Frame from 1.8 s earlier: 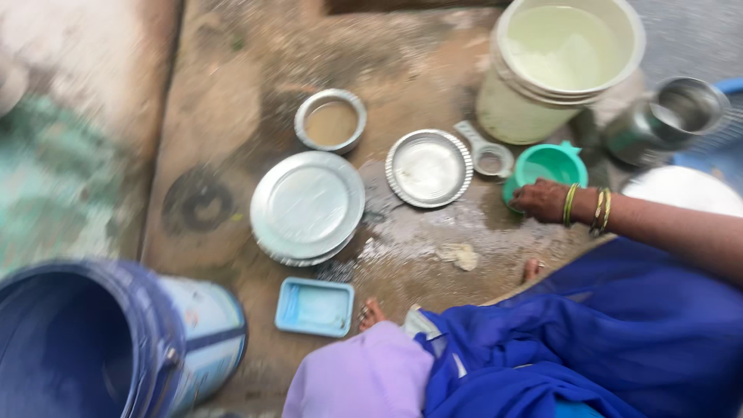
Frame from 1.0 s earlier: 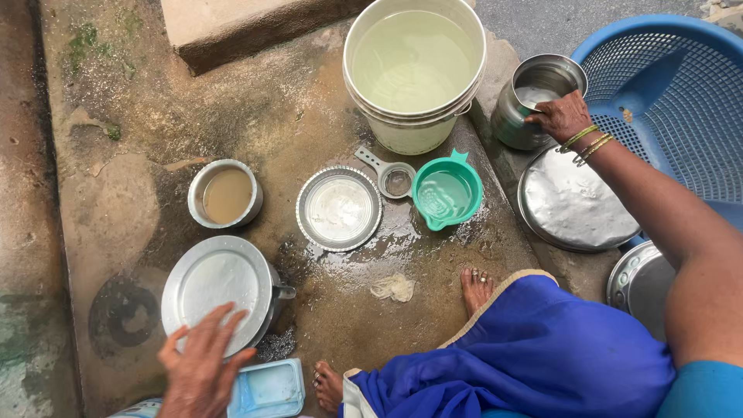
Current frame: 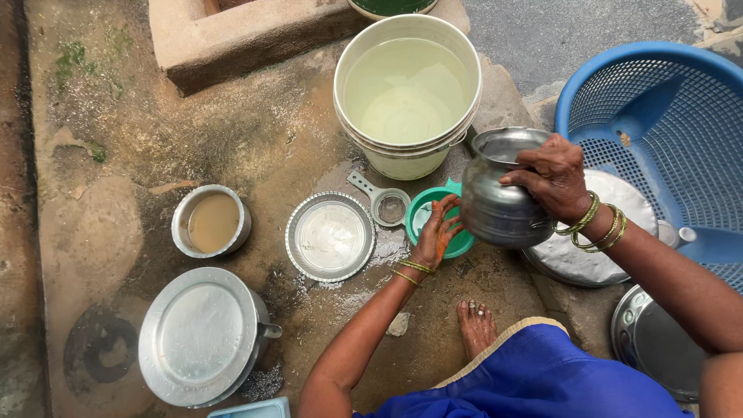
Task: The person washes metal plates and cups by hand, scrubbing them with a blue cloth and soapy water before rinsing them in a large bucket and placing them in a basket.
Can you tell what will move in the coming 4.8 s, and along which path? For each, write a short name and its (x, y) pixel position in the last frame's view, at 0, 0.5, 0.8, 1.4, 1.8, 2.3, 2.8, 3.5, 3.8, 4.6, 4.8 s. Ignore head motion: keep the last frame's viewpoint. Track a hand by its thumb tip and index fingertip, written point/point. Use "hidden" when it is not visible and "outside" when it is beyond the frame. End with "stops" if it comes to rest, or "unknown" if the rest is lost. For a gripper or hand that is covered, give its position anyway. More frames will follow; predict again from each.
round steel water pot: (509, 189) (418, 163) (395, 142) (395, 59) (405, 83) (342, 280) (302, 301) (263, 336) outside outside outside
left hand: (432, 202)/(456, 196) (342, 184)/(388, 174) (316, 169)/(360, 160) (296, 81)/(319, 53) (210, 175)/(199, 143) outside outside outside outside outside outside
right hand: (501, 178)/(517, 170) (421, 123)/(436, 124) (411, 96)/(428, 104) (443, 48)/(445, 58) (466, 43)/(476, 59) (346, 226)/(354, 219) (339, 272)/(337, 253) (309, 285)/(309, 272) (163, 398)/(164, 376) outside outside

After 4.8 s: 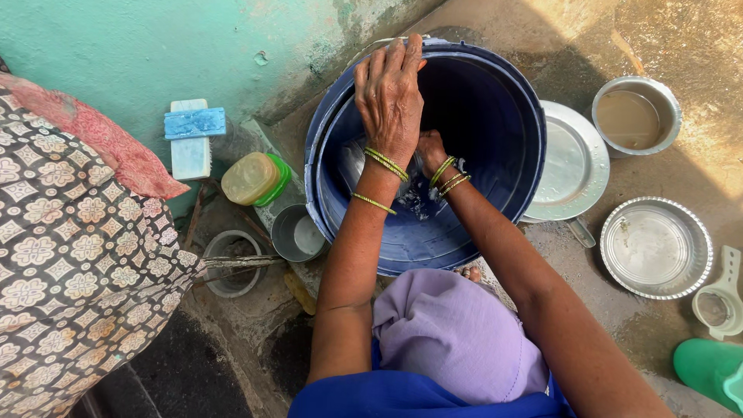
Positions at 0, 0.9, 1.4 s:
round steel water pot: (358, 166) (364, 159) (427, 136)
large blue and white bucket: (426, 157) (427, 142) (427, 139)
right hand: (405, 138)/(408, 138) (406, 133)/(410, 145) (390, 167)/(391, 151)

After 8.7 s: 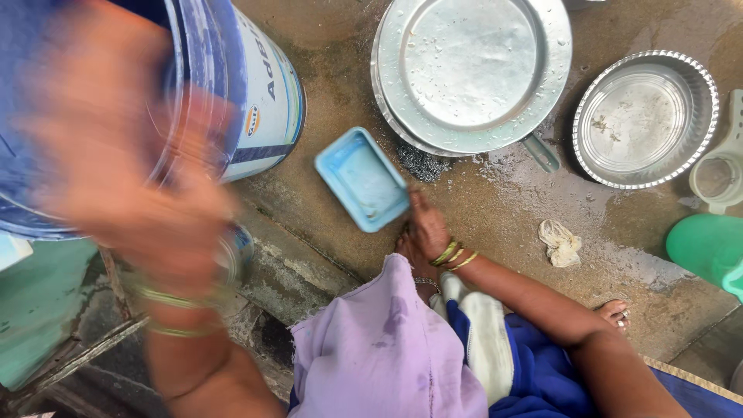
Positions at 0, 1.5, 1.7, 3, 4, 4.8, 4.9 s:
flat round metal plate: (474, 58) (374, 47) (370, 55) outside outside outside outside
left hand: (268, 140)/(234, 89) (293, 128)/(274, 118) (293, 133)/(274, 124) (301, 34)/(289, 41) (485, 2)/outside (407, 113)/(401, 90) (407, 113)/(400, 90)
right hand: (408, 217)/(409, 187) (440, 213)/(442, 196) (448, 210)/(450, 192) (433, 155)/(432, 136) (440, 161)/(439, 138) (463, 105)/(464, 87) (464, 105)/(462, 86)

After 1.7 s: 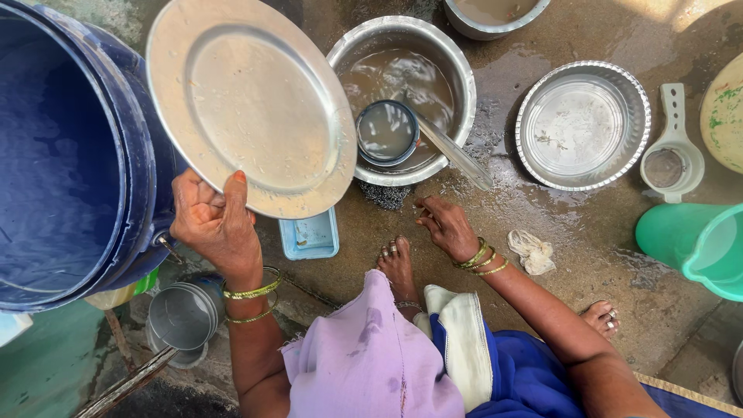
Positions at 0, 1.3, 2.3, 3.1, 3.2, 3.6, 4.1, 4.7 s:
flat round metal plate: (252, 106) (272, 48) outside stops
left hand: (238, 173)/(219, 168) (265, 85)/(256, 92) (418, 31)/(410, 23) (367, 138)/(357, 119) (367, 138)/(357, 119) (363, 137)/(358, 123) (383, 162)/(389, 154) (391, 182)/(395, 165)
right hand: (417, 221)/(417, 203) (392, 172)/(387, 155) (400, 177)/(395, 156) (416, 123)/(412, 107) (416, 123)/(410, 106) (409, 127)/(406, 116) (403, 122)/(407, 105) (413, 136)/(406, 116)

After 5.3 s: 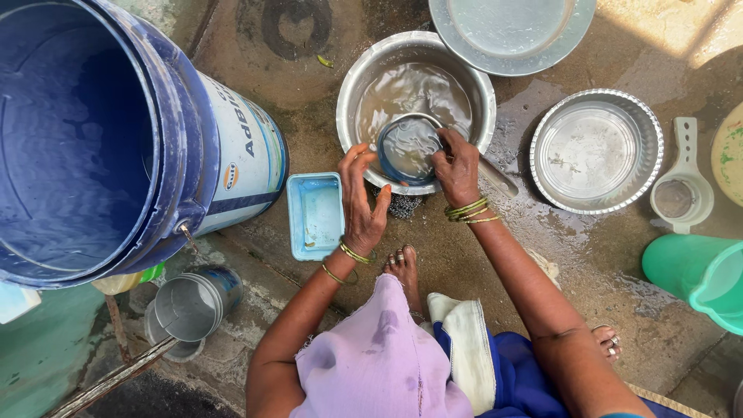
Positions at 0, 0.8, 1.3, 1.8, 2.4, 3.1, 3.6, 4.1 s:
dark blue jar lid: (411, 150) (390, 150) (398, 152) (398, 148) (399, 151) (399, 153) (378, 100) (390, 93)
left hand: (393, 190)/(386, 166) (379, 165)/(369, 141) (390, 170)/(383, 150) (397, 165)/(372, 134) (395, 165)/(372, 129) (379, 159)/(380, 128) (412, 134)/(383, 61) (402, 112)/(389, 59)
right hand: (436, 153)/(434, 135) (416, 140)/(415, 124) (421, 142)/(421, 142) (425, 147)/(428, 149) (425, 152)/(427, 154) (425, 136)/(422, 144) (445, 151)/(453, 144) (433, 169)/(438, 156)

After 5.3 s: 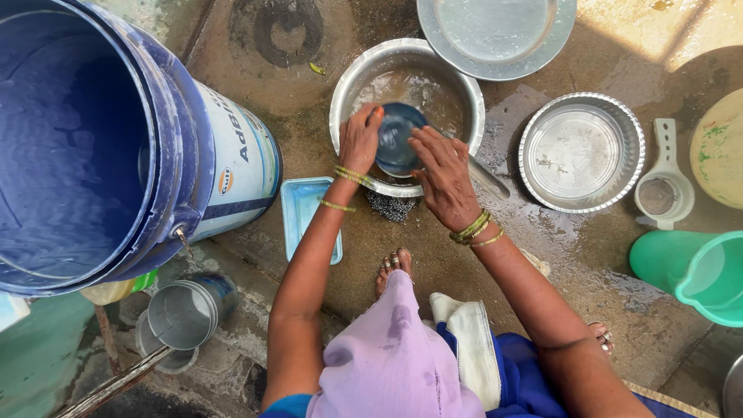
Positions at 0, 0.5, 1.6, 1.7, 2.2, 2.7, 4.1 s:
dark blue jar lid: (398, 138) (397, 155) (392, 156) (387, 154) (408, 144) (465, 216) (472, 227)
small steel mixer jar: (402, 163) (402, 163) (402, 163) (402, 163) (402, 153) (403, 148) (400, 112)
left hand: (376, 105)/(377, 107) (377, 164)/(380, 128) (373, 138)/(384, 122) (372, 135)/(380, 116) (367, 141)/(376, 113) (379, 174)/(386, 169) (352, 98)/(369, 109)
right hand: (416, 172)/(411, 148) (393, 192)/(389, 177) (419, 189)/(384, 159) (410, 200)/(382, 170) (436, 150)/(437, 140) (467, 231)/(455, 219) (434, 247)/(427, 229)

